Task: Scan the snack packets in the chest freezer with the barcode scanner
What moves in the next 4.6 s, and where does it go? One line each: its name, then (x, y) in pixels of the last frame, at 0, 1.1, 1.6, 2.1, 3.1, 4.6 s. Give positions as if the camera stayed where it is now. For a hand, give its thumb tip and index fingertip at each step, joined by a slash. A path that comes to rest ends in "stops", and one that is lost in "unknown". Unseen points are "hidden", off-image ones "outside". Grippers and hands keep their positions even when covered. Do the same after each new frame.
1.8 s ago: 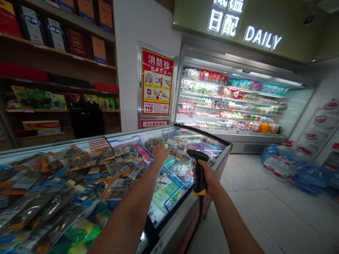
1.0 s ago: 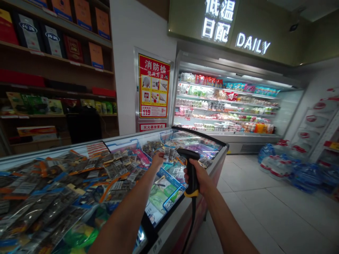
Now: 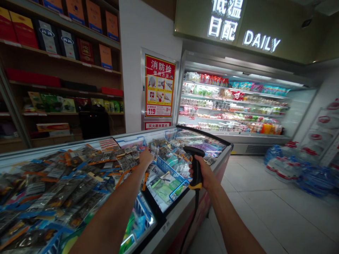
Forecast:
clear dark snack packet: hidden hidden (162, 146) (162, 145) (153, 150) hidden

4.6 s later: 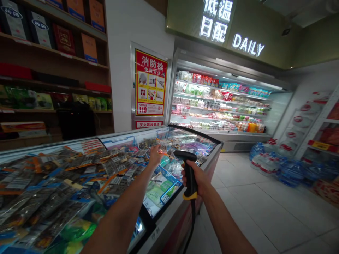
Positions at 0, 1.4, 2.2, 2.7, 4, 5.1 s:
black and yellow barcode scanner: (189, 174) (199, 168) (189, 173) (191, 171) (214, 163) (203, 175)
clear dark snack packet: hidden (173, 154) (158, 146) (143, 154) hidden hidden
clear dark snack packet: hidden hidden hidden hidden (200, 153) (176, 166)
left hand: (162, 154)/(162, 146) (172, 157)/(171, 151) (157, 153)/(158, 147) (141, 159)/(143, 155) (184, 147)/(180, 145) (175, 167)/(173, 159)
right hand: (187, 161)/(183, 166) (198, 157)/(194, 161) (186, 160)/(182, 165) (190, 158)/(186, 163) (214, 155)/(209, 157) (201, 160)/(196, 165)

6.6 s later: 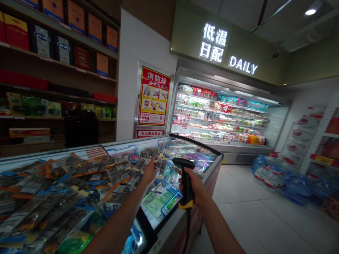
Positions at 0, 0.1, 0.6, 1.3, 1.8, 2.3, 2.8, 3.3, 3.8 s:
black and yellow barcode scanner: (186, 183) (189, 182) (197, 182) (199, 182) (193, 186) (192, 180) (192, 182) (204, 184) hidden
clear dark snack packet: (160, 165) (156, 163) (153, 158) hidden hidden hidden hidden hidden hidden
clear dark snack packet: hidden hidden hidden (176, 169) (171, 163) (169, 164) (158, 163) (141, 167) hidden
left hand: (154, 169)/(156, 156) (150, 166)/(152, 155) (157, 160)/(159, 152) (174, 169)/(174, 163) (168, 169)/(166, 160) (165, 171)/(165, 161) (154, 169)/(156, 160) (149, 167)/(148, 158) (193, 175)/(190, 167)
right hand: (185, 168)/(181, 174) (187, 167)/(184, 173) (196, 169)/(193, 175) (197, 169)/(195, 174) (192, 170)/(188, 176) (190, 165)/(186, 171) (191, 168)/(188, 173) (203, 171)/(201, 177) unknown

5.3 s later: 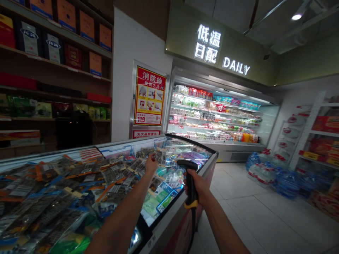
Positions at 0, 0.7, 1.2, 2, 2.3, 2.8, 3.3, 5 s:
black and yellow barcode scanner: (190, 183) (192, 179) (206, 178) (202, 178) (197, 176) (187, 178) (186, 178) (177, 168)
clear dark snack packet: (157, 157) (139, 161) hidden hidden hidden hidden hidden hidden
orange-edged snack packet: hidden hidden hidden (180, 167) (173, 162) (167, 160) (155, 161) hidden
left hand: (156, 161)/(156, 155) (143, 162)/(143, 155) (178, 165)/(178, 159) (178, 168)/(177, 164) (172, 164)/(171, 160) (165, 164)/(164, 159) (153, 164)/(153, 162) (172, 170)/(177, 170)
right hand: (188, 169)/(185, 174) (191, 167)/(188, 172) (204, 166)/(201, 171) (200, 166)/(198, 170) (195, 163)/(192, 168) (186, 164)/(183, 169) (184, 165)/(182, 170) (173, 161)/(174, 164)

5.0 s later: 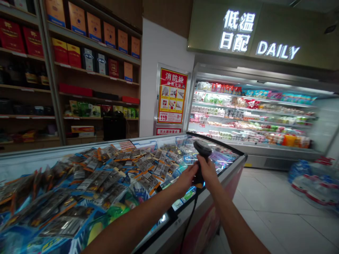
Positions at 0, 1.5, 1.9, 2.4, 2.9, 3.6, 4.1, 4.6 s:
black and yellow barcode scanner: (201, 162) (168, 158) (181, 167) (179, 167) (176, 162) (171, 165) (169, 168) (169, 172)
yellow-edged clear snack packet: hidden (193, 159) (203, 159) (202, 161) (198, 164) (195, 170) (201, 162) (202, 163)
left hand: (195, 164)/(200, 165) (169, 149)/(173, 153) (186, 162)/(185, 167) (186, 162)/(183, 166) (182, 156)/(179, 162) (178, 159)/(176, 164) (175, 161)/(173, 168) (176, 167)/(174, 172)
right hand: (197, 155)/(197, 159) (196, 157)/(196, 156) (207, 157)/(207, 156) (207, 158)/(206, 158) (204, 159)/(204, 157) (196, 172)/(204, 174) (208, 164)/(208, 163) unknown

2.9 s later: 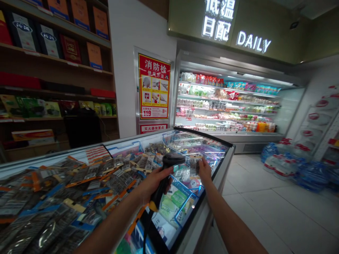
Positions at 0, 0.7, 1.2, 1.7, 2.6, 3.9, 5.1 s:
black and yellow barcode scanner: (165, 176) (159, 182) (155, 188) (157, 193) (168, 176) (138, 184) (115, 191)
yellow-edged clear snack packet: (192, 166) (189, 173) (194, 163) (196, 163) (199, 164) hidden hidden
left hand: (173, 167)/(170, 174) (168, 172)/(166, 177) (164, 176)/(162, 185) (167, 184)/(163, 191) (176, 167)/(173, 174) (150, 175)/(147, 183) (130, 176)/(126, 187)
right hand: (199, 160)/(197, 157) (191, 176)/(200, 177) (202, 164)/(202, 163) unknown

